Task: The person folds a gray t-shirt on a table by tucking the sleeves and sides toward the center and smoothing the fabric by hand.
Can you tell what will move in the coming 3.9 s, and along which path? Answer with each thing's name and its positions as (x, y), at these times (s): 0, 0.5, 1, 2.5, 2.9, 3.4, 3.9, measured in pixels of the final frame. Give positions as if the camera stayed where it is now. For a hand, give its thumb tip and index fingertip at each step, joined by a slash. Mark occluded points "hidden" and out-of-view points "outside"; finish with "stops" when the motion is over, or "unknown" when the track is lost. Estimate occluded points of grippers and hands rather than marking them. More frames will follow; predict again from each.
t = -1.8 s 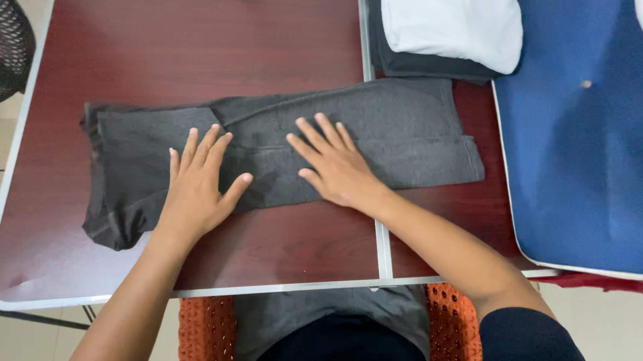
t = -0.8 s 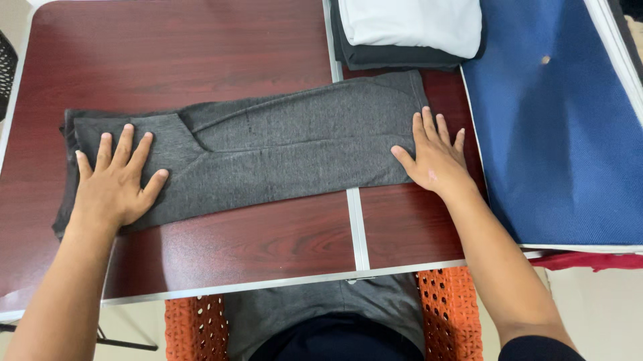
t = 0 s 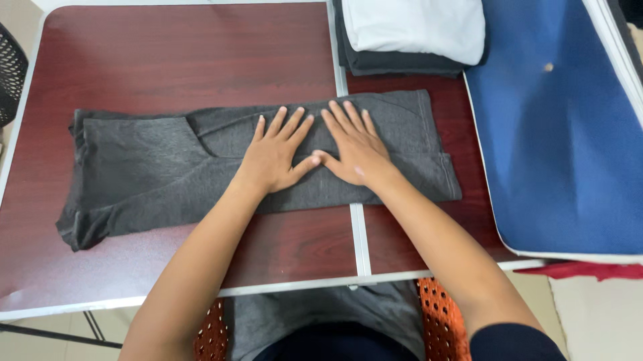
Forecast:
gray t-shirt: (259, 165) (243, 170) (238, 168) (235, 165) (249, 167) (261, 171) (258, 168)
left hand: (318, 163)/(309, 118) (312, 158)/(296, 116) (309, 156)/(293, 117) (302, 158)/(290, 119) (224, 194)/(218, 139) (248, 174)/(233, 131) (352, 159)/(346, 121)
right hand: (316, 156)/(327, 111) (388, 137)/(400, 103) (320, 151)/(323, 114) (364, 166)/(369, 129) (374, 168)/(382, 131) stops

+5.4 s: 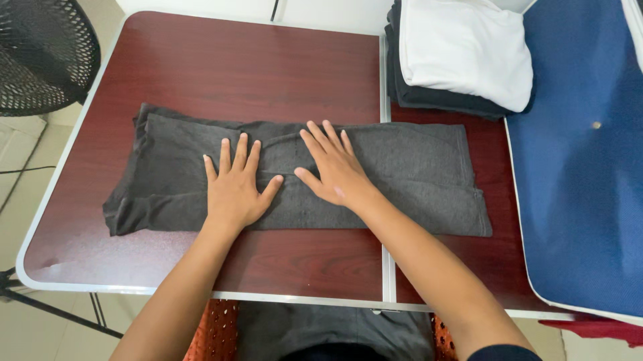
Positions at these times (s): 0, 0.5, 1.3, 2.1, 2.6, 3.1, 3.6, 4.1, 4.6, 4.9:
gray t-shirt: (293, 178) (289, 175) (288, 180) (315, 174) (312, 180) (306, 175) (264, 184) (257, 179) (260, 166) (255, 156)
left hand: (280, 179)/(255, 141) (276, 179)/(250, 140) (375, 184)/(375, 148) (310, 156)/(297, 119) (242, 199)/(230, 158) (133, 221)/(114, 222) (110, 227)/(96, 224) (95, 226)/(86, 223) (168, 236)/(122, 203) (164, 236)/(119, 204)
right hand: (298, 172)/(305, 131) (370, 153)/(385, 117) (410, 159)/(424, 124) (415, 169)/(427, 136) (420, 173)/(432, 137) (423, 166)/(432, 130) (240, 238)/(229, 225) (181, 232)/(183, 229) (160, 205)/(132, 171) (161, 178)/(129, 141)

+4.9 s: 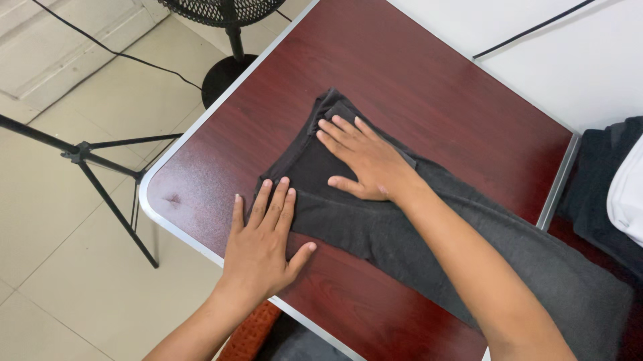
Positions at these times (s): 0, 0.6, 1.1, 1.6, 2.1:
gray t-shirt: (447, 229) (439, 231) (441, 245) (460, 250) (464, 258)
left hand: (311, 245)/(287, 191) (313, 239)/(279, 188) (311, 243)/(278, 194) (388, 258)/(394, 216) (384, 255)/(383, 203)
right hand: (329, 182)/(321, 132) (338, 156)/(339, 111) (389, 180)/(387, 143) (392, 265)/(391, 220) (490, 321)/(501, 274)

